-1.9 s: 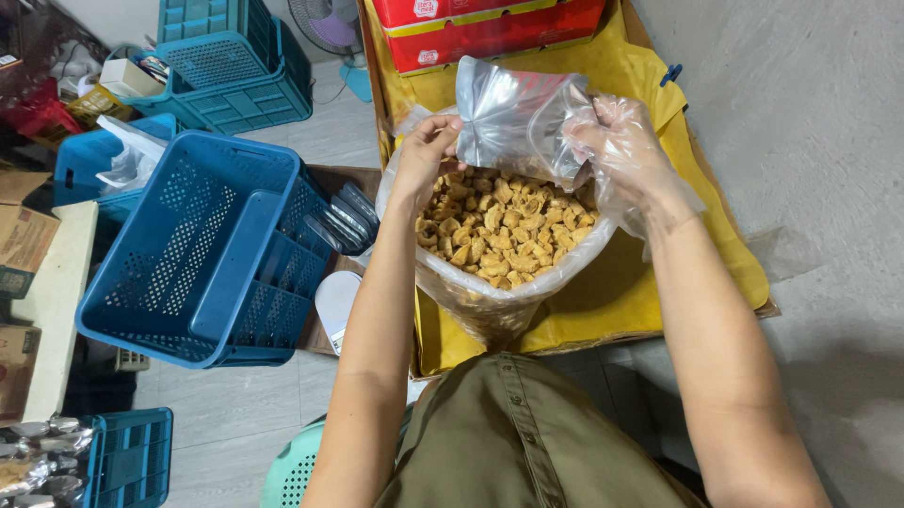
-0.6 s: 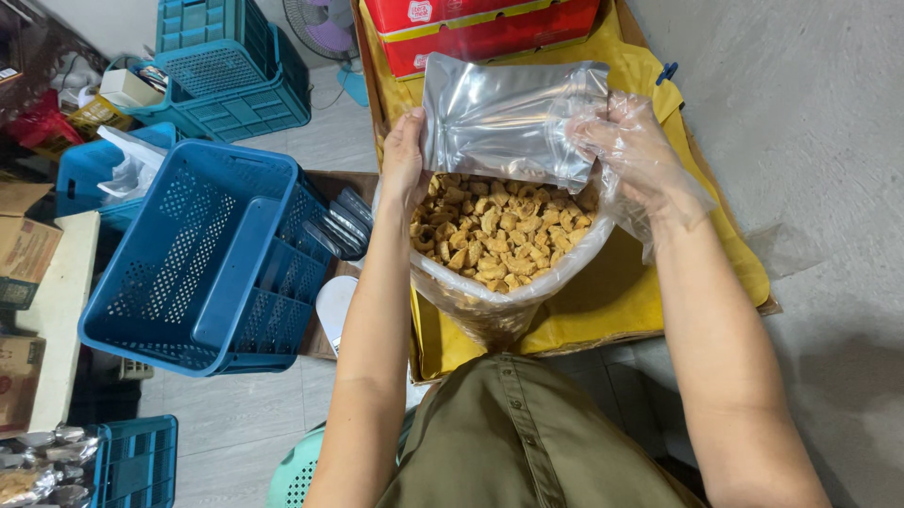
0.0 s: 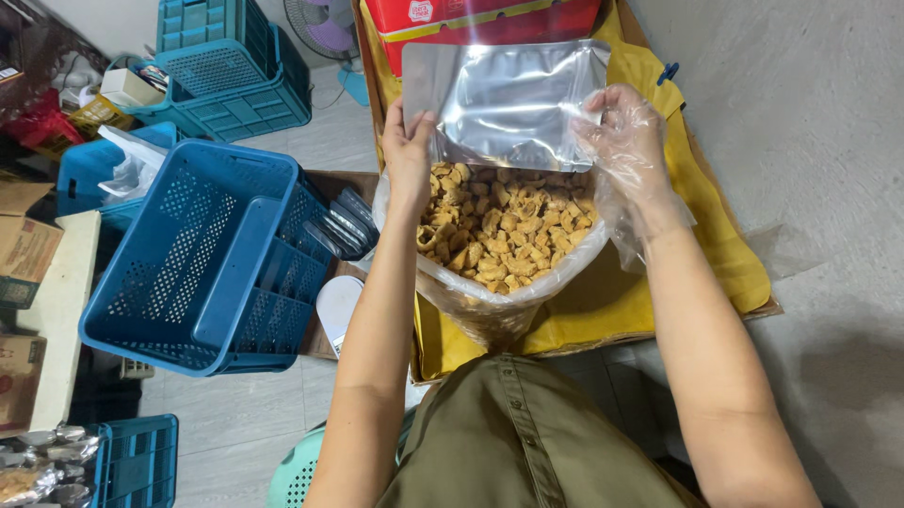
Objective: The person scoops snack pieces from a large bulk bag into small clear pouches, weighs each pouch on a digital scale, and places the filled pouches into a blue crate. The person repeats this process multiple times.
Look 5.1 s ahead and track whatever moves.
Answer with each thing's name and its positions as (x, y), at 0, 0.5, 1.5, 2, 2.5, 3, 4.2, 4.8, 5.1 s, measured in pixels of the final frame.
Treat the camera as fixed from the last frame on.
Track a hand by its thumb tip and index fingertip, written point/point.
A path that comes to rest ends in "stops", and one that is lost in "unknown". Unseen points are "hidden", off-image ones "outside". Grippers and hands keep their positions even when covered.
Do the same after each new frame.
clear and silver foil pouch: (508, 106) (513, 162) (527, 173) (531, 176) (531, 177) (532, 179) (542, 173) (541, 164) (515, 147)
left hand: (434, 114)/(416, 89) (464, 179)/(441, 134) (521, 211)/(503, 169) (518, 210)/(508, 168) (509, 218)/(512, 171) (505, 212)/(515, 174) (516, 197)/(521, 169) (498, 197)/(507, 179) (456, 175)/(462, 165)
right hand: (575, 129)/(585, 111) (572, 200)/(545, 157) (523, 194)/(513, 178) (526, 192)/(516, 177) (527, 193)/(518, 180) (526, 196)/(520, 184) (532, 197)/(532, 172) (551, 181)/(560, 169) (612, 183)/(558, 162)

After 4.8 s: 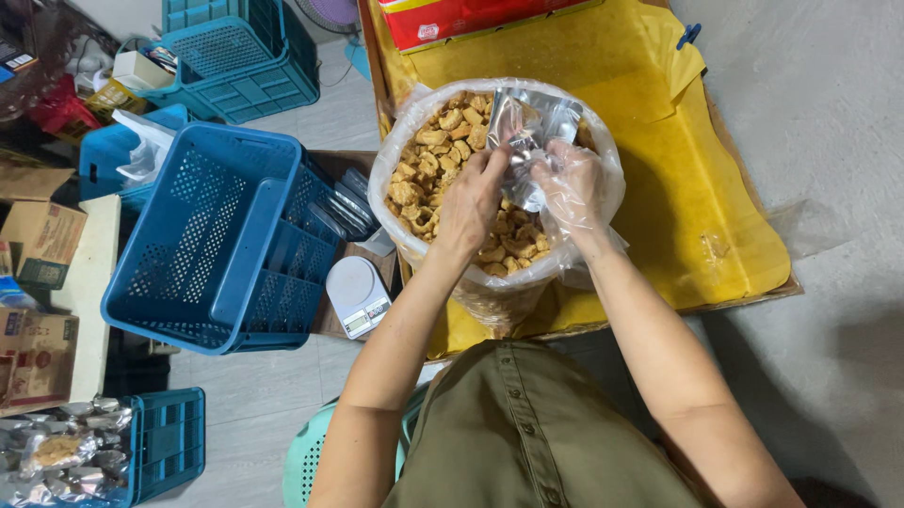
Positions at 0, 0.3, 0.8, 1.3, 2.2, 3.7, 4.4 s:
clear and silver foil pouch: (533, 140) (503, 122) (507, 134) (536, 134) (500, 122) (534, 103) (521, 104)
left hand: (489, 176)/(498, 156) (446, 155)/(453, 144) (420, 134)/(414, 160) (429, 148)/(433, 152) (475, 128)/(473, 118) (452, 134)/(450, 138) (441, 126)/(450, 133)
right hand: (544, 158)/(553, 144) (602, 155)/(544, 135) (578, 158)/(575, 139) (610, 150)/(607, 119) (511, 111)/(493, 100) (609, 97)/(607, 78) (594, 110)/(578, 88)

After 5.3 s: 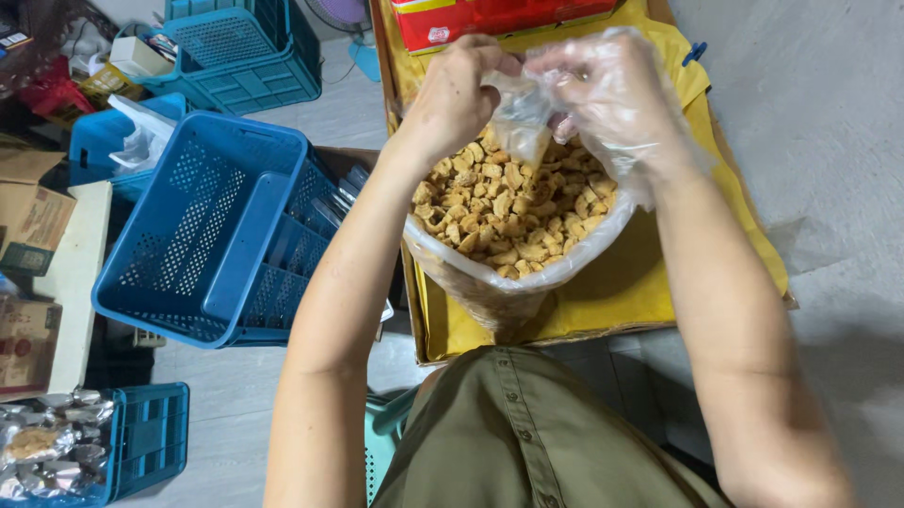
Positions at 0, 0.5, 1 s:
clear and silver foil pouch: (523, 110) (444, 60) (462, 65)
left hand: (477, 89)/(508, 69) (369, 31)/(388, 44) (390, 27)/(395, 53)
right hand: (554, 80)/(533, 59) (410, 213)/(413, 176) (468, 170)/(476, 138)

